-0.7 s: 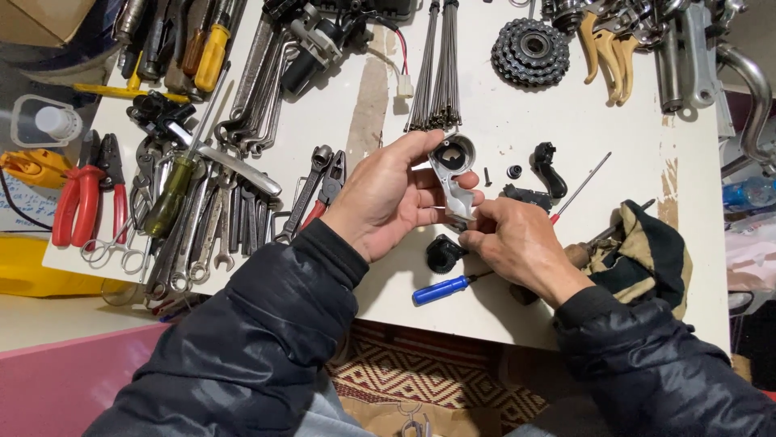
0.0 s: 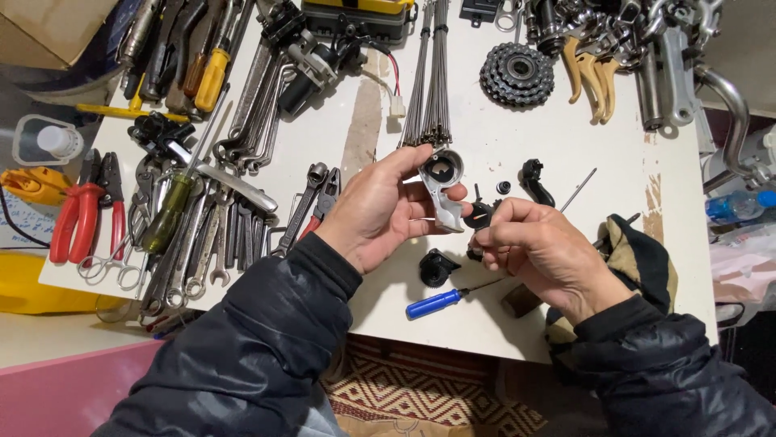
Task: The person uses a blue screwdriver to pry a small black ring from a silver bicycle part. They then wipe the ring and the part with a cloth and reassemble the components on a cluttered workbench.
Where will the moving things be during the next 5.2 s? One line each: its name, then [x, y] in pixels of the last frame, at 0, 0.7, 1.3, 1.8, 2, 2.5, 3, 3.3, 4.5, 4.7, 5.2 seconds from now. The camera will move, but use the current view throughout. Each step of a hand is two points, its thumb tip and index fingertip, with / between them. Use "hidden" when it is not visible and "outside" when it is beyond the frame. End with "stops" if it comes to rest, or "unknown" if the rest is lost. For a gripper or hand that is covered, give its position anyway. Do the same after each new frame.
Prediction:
silver bicycle shifter housing: [444, 187] [446, 188] [448, 191] [453, 192] [453, 193] [457, 197] [459, 201] [438, 203] [435, 203] [438, 201] [430, 212]
round black gear indicator with orange needle: [480, 217] [486, 204] [491, 205] [490, 205] [490, 204] [491, 204] [491, 203] [492, 201] [494, 203] stops
left hand: [428, 147]/[442, 166] [436, 148]/[448, 168] [436, 149]/[456, 172] [441, 152]/[460, 176] [443, 153]/[460, 177] [447, 154]/[463, 179] [452, 158]/[465, 182] [432, 162]/[442, 186] [435, 195]/[438, 196] [437, 192]/[441, 192] [419, 206]/[426, 201]
right hand: [478, 238]/[501, 234] [494, 220]/[506, 224] [500, 224]/[498, 228] [500, 223]/[499, 228] [499, 224]/[497, 228] [498, 226]/[496, 229] [496, 224]/[497, 229] [496, 221]/[498, 226] [498, 222]/[501, 228] stops

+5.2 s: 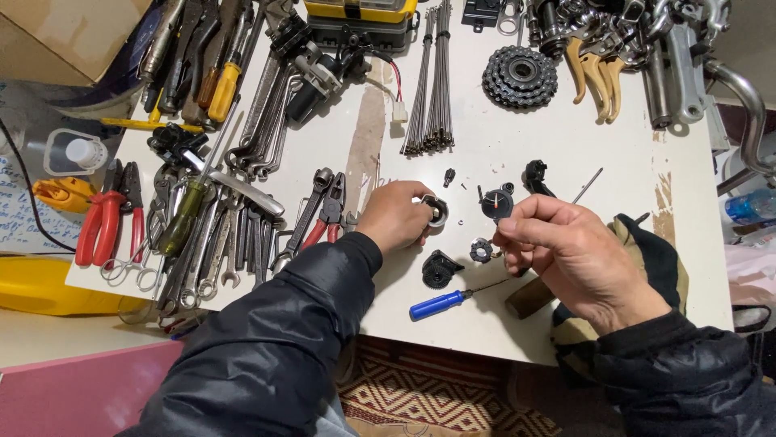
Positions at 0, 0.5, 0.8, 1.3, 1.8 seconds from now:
left hand: [421, 208]/[428, 203] [424, 207]/[434, 203] [415, 209]/[419, 204] [413, 202]/[412, 183] [486, 213]/[497, 195]

